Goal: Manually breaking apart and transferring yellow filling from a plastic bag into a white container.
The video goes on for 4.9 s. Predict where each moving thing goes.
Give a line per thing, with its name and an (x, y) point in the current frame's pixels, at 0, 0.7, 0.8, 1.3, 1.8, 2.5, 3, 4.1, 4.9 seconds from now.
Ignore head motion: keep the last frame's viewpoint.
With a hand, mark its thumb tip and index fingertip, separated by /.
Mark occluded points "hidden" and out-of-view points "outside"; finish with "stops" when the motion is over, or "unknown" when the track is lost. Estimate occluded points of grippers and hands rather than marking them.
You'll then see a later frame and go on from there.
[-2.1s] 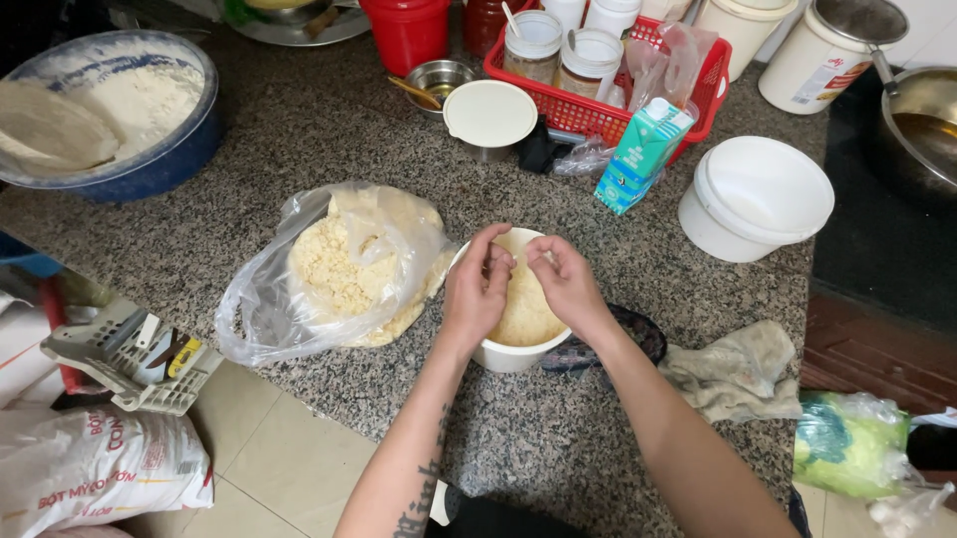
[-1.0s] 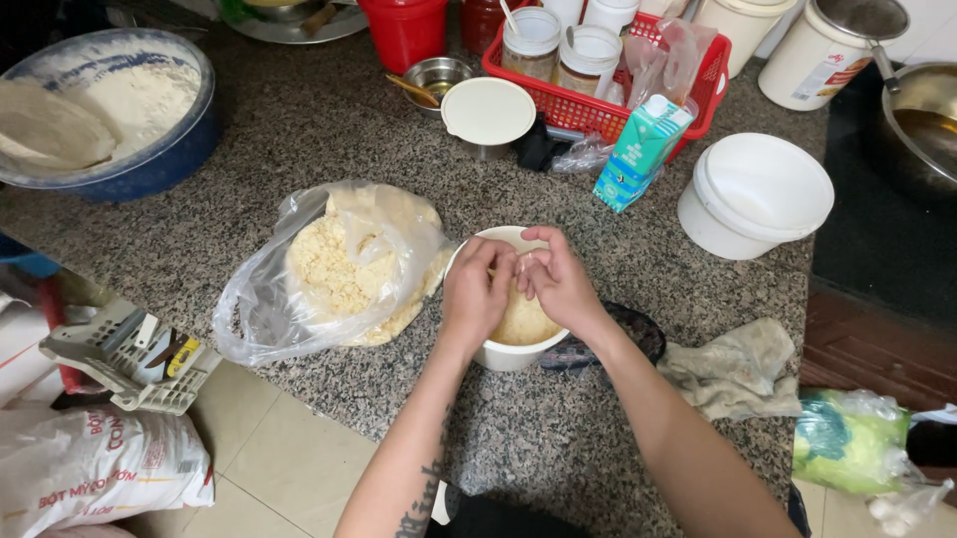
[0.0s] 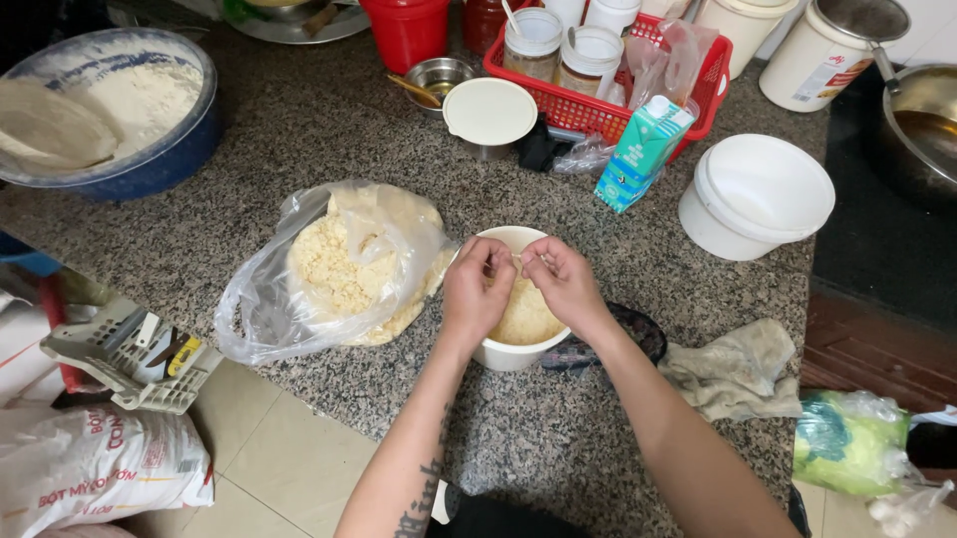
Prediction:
clump of pale yellow filling: (517, 262) (518, 262) (542, 261) (521, 268) (517, 256) (530, 260) (521, 260) (506, 253) (525, 250)
left hand: (510, 260)/(508, 263) (508, 258)/(507, 263) (509, 260)/(505, 256) (522, 268)/(526, 264) (508, 254)/(514, 255) (508, 256)/(511, 259) (510, 260)/(509, 263) (494, 247)/(498, 253) (504, 257)/(501, 260)
right hand: (525, 258)/(520, 259) (530, 252)/(519, 255) (522, 263)/(522, 251) (530, 270)/(523, 231) (521, 264)/(513, 258) (520, 264)/(516, 257) (529, 260)/(523, 257) (545, 243)/(534, 249) (532, 247)/(525, 248)

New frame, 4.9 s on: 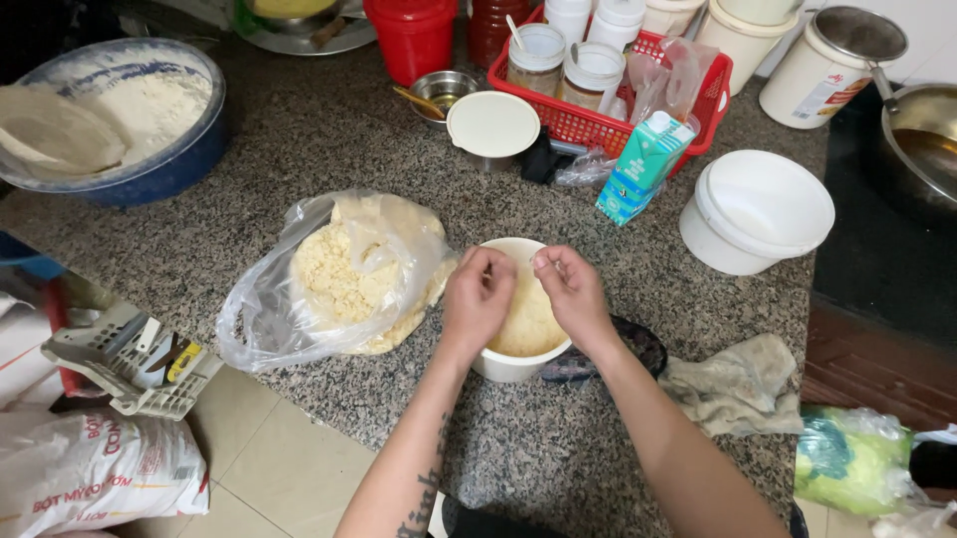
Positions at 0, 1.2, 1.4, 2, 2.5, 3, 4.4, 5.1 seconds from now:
clump of pale yellow filling: (532, 263) (515, 271) stops
right hand: (540, 260)/(533, 260) (534, 271)/(522, 261) (521, 277)/(514, 271) (519, 270)/(514, 268) (529, 267)/(522, 267) (528, 266)/(522, 268) (527, 274)/(525, 245) (536, 266)/(530, 247)

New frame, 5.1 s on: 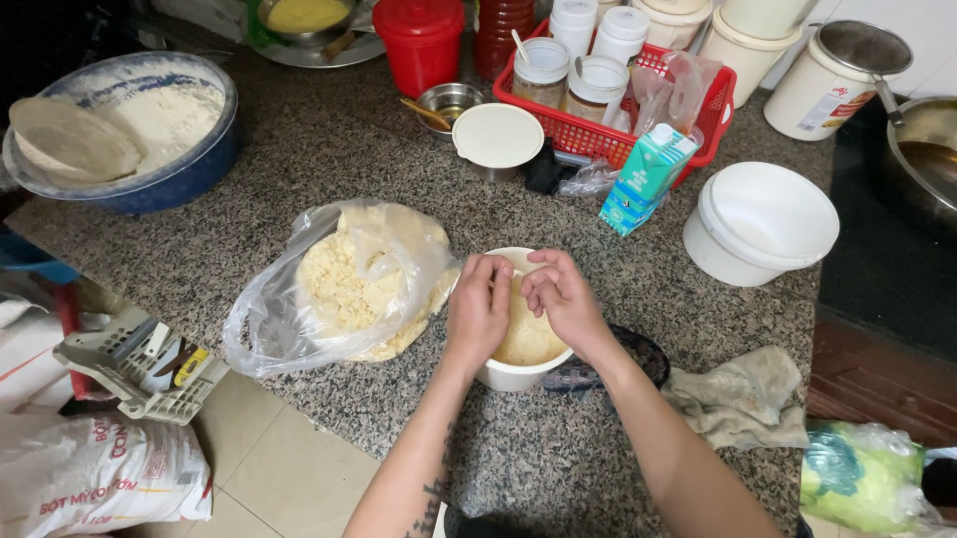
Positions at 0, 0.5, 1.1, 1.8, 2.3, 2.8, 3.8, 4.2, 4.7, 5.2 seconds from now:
left hand: (505, 272)/(509, 276) (495, 266)/(501, 274) (507, 276)/(507, 279) (520, 283)/(514, 290) (497, 271)/(500, 280) (493, 270)/(497, 277) (519, 288)/(517, 290) (504, 272)/(507, 277) (516, 277)/(511, 275) (516, 276)/(511, 276)
right hand: (539, 277)/(533, 258) (535, 275)/(525, 274) (531, 272)/(525, 273) (528, 275)/(521, 275) (539, 271)/(527, 274) (535, 274)/(525, 280) (533, 288)/(541, 232) (529, 280)/(520, 259) (524, 279)/(517, 276) (523, 279)/(518, 275)

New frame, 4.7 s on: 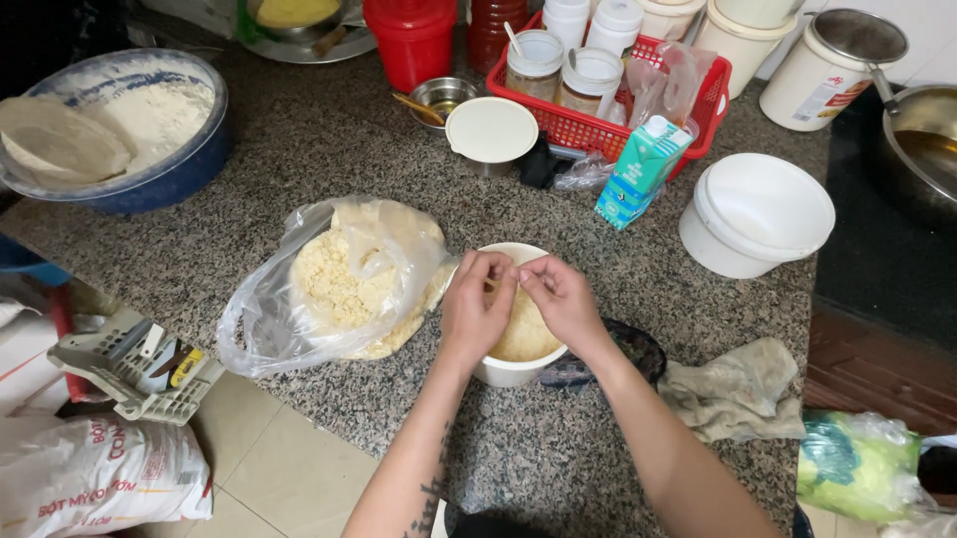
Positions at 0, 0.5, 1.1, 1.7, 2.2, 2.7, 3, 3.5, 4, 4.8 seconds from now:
left hand: (515, 274)/(510, 271) (515, 273)/(510, 272) (501, 266)/(505, 273) (513, 278)/(514, 276) (496, 265)/(500, 271) (497, 265)/(501, 272) (519, 278)/(517, 283) (505, 274)/(507, 267) (326, 278)/(330, 265) (316, 307)/(323, 315)
right hand: (523, 276)/(516, 272) (522, 275)/(517, 271) (527, 271)/(514, 275) (531, 276)/(528, 249) (534, 270)/(538, 248) (535, 273)/(539, 251) (529, 273)/(532, 253) (523, 288)/(521, 257) (514, 278)/(514, 252) (522, 280)/(518, 261)

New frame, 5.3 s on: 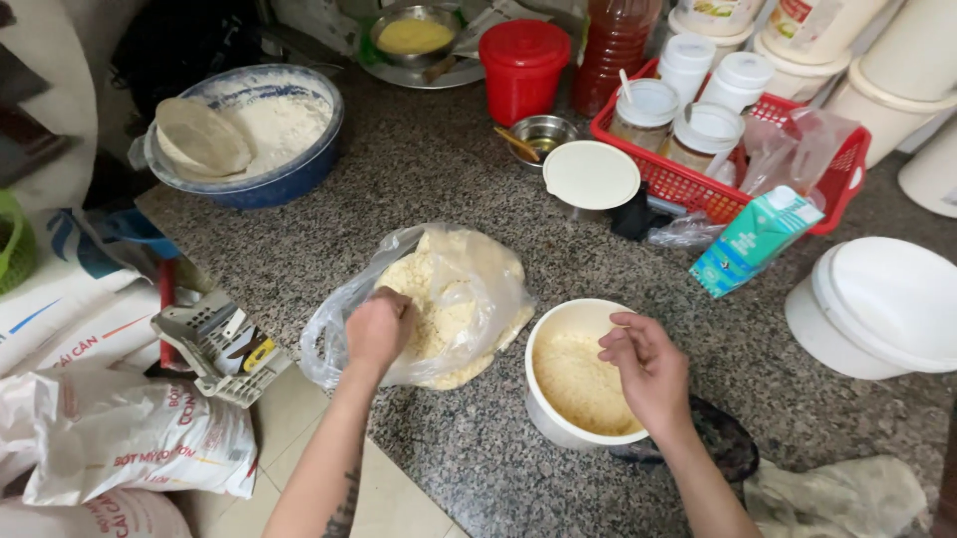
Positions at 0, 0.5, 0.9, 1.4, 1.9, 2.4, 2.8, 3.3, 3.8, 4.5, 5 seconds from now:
clump of pale yellow filling: hidden (403, 302) (581, 331) (616, 335) (620, 332) (619, 335) (619, 337) (626, 336) (648, 348) (637, 350) (644, 345)
left hand: (411, 310)/(407, 309) (395, 286)/(399, 285) (568, 328)/(580, 321) (604, 337)/(608, 333) (607, 338)/(613, 336) (597, 325)/(603, 325) (616, 342)/(619, 341) (625, 342)/(618, 337) (622, 346)/(625, 341) (609, 335)/(614, 343) (583, 315)/(590, 326)
right hand: (617, 337)/(612, 321) (627, 330)/(617, 317) (629, 319)/(589, 330) (622, 339)/(614, 327) (628, 337)/(622, 318) (638, 330)/(627, 330) (622, 332)/(617, 337) (631, 335)/(626, 329) (629, 337)/(639, 315) (614, 345)/(609, 335) (619, 338)/(612, 334)

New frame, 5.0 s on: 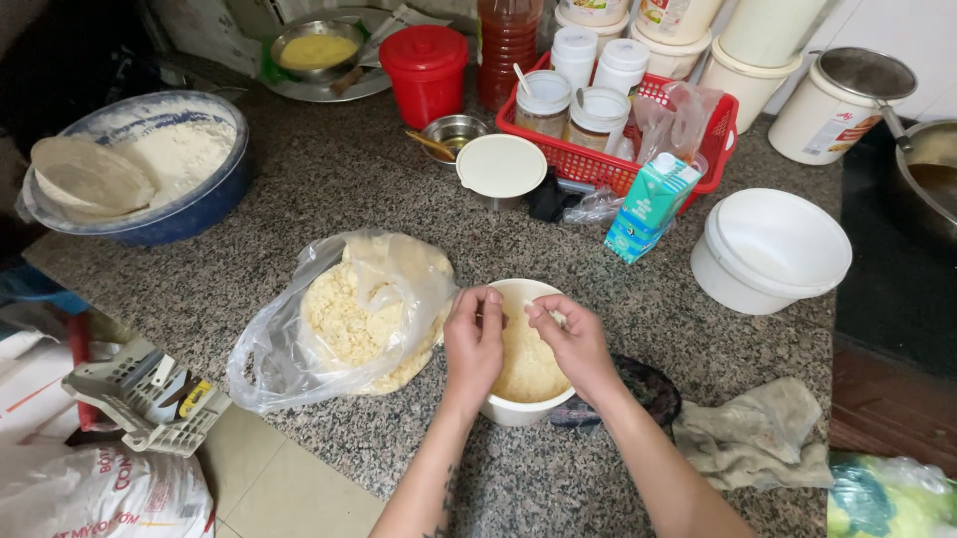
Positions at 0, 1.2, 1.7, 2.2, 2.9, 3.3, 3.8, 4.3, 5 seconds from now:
left hand: (492, 296)/(501, 305) (525, 317)/(525, 318) (526, 322)/(523, 300) (512, 303)/(520, 306) (523, 308)/(523, 314) (525, 312)/(524, 310) (513, 305)/(519, 312) stops
right hand: (532, 313)/(526, 310) (548, 302)/(539, 299) (546, 323)/(545, 277) (548, 318)/(532, 291) (536, 306)/(530, 305) (537, 308)/(529, 307) (534, 306)/(529, 298) (535, 314)/(538, 301) (549, 315)/(535, 291)

